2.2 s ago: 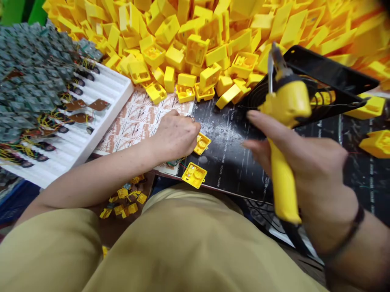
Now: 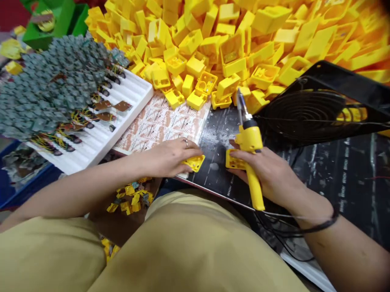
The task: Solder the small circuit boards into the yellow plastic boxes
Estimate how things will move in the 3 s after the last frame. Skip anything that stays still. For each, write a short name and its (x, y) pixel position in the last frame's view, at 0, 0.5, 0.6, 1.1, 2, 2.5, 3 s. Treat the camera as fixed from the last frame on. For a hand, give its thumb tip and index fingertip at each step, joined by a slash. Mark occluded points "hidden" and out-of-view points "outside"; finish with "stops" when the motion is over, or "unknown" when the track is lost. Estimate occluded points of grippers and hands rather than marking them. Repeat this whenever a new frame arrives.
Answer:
yellow soldering gun: (250, 148) (258, 148) (258, 150) (231, 159) (242, 154) (253, 148) (252, 144)
yellow plastic box: (235, 160) (238, 162) (237, 164) (238, 166) (239, 168) (248, 163) (248, 162)
yellow plastic box: (194, 162) (207, 155) (215, 162) (215, 162) (222, 161) (225, 161) (225, 161)
yellow plastic box: (174, 98) (174, 98) (174, 98) (185, 118) (203, 159) (205, 156) (205, 156)
left hand: (192, 165)/(206, 153) (208, 172)/(216, 141) (208, 170)/(223, 145) (182, 124)/(186, 114) (197, 166)/(206, 150) (127, 110)/(120, 113) (172, 138)/(175, 142)
right hand: (235, 171)/(233, 157) (232, 173)/(235, 156) (233, 175)/(234, 158) (216, 171)/(212, 163) (223, 169)/(220, 153) (228, 160)/(228, 141) (229, 166)/(223, 153)

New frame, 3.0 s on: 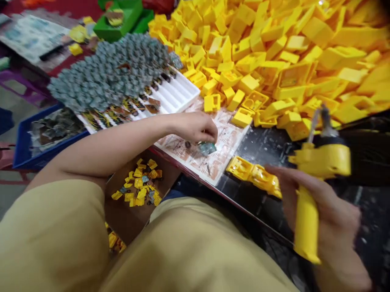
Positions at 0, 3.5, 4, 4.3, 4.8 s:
yellow soldering gun: (316, 170) hidden hidden hidden (300, 212)
small green circuit board: (207, 148) (210, 175) (211, 174) hidden hidden
left hand: (212, 143)/(213, 148) (230, 167)/(227, 166) (229, 166)/(225, 164) (235, 161)/(232, 162) (232, 159)/(230, 160)

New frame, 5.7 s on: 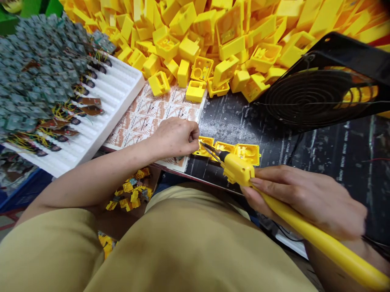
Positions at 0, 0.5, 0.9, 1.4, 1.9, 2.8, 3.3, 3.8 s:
yellow soldering gun: (246, 176) (301, 154) (254, 174) (266, 172) (258, 159) (247, 142) (264, 144) (256, 135)
yellow plastic box: (248, 154) (248, 154) (248, 154) (248, 154) (248, 154) (231, 158) (231, 155) (231, 155)
yellow plastic box: (204, 147) (203, 147) (204, 147) (204, 147) (204, 147) (193, 145) stops
left hand: (192, 141)/(193, 141) (192, 141)/(192, 141) (193, 141)/(193, 142) (193, 141)/(193, 142) (193, 141)/(193, 142) (133, 118)/(147, 102) (103, 114)/(97, 104) (119, 77)/(122, 76)
right hand: (252, 185)/(254, 188) (270, 201)/(293, 155) (260, 185)/(258, 171) (259, 184)/(266, 185) unknown

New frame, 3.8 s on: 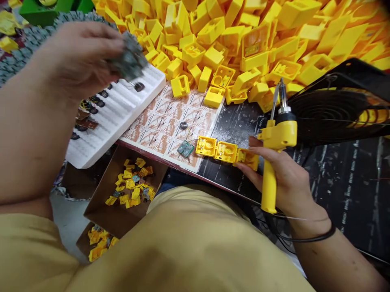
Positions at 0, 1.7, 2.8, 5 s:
yellow soldering gun: (275, 142) (316, 153) hidden hidden
yellow plastic box: (247, 159) (257, 163) stops
small green circuit boards with wires: (129, 58) (204, 119) stops
left hand: (152, 74)/(151, 74) (213, 160)/(216, 155) (215, 153)/(212, 156) (221, 147)/(218, 150)
right hand: (238, 164)/(247, 149) (269, 167)/(264, 156) unknown

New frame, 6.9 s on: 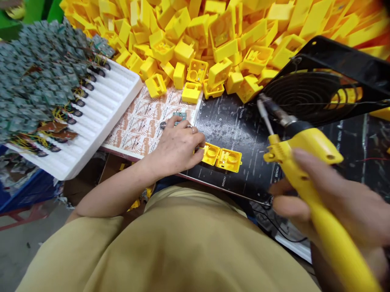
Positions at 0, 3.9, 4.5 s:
yellow soldering gun: (303, 161) (274, 187) (263, 185)
yellow plastic box: (229, 160) (214, 153) (215, 153)
small green circuit boards with wires: (180, 118) (152, 145) (153, 143)
left hand: (198, 143)/(196, 145) (205, 151)/(196, 154) (205, 143)/(200, 144)
right hand: (262, 184)/(268, 160) (269, 203)/(283, 182) (261, 191)/(266, 199)

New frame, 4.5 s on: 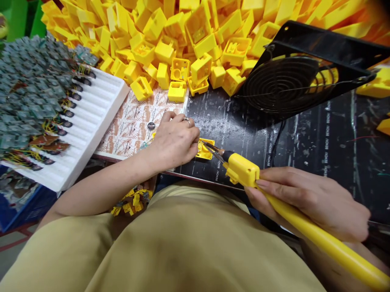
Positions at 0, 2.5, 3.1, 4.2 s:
yellow soldering gun: (250, 176) (303, 143) (238, 142) (234, 137)
yellow plastic box: hidden (210, 131) (215, 156) (222, 155)
yellow plastic box: hidden (186, 141) (190, 149) (193, 153)
yellow plastic box: hidden (166, 132) (163, 126) (168, 149)
left hand: (195, 140)/(191, 142) (188, 153)/(199, 137) (186, 159)/(198, 135) (158, 138)/(163, 125)
right hand: (247, 182)/(254, 189) (258, 160)/(249, 146) (217, 158)/(213, 148) (214, 163)/(214, 146)

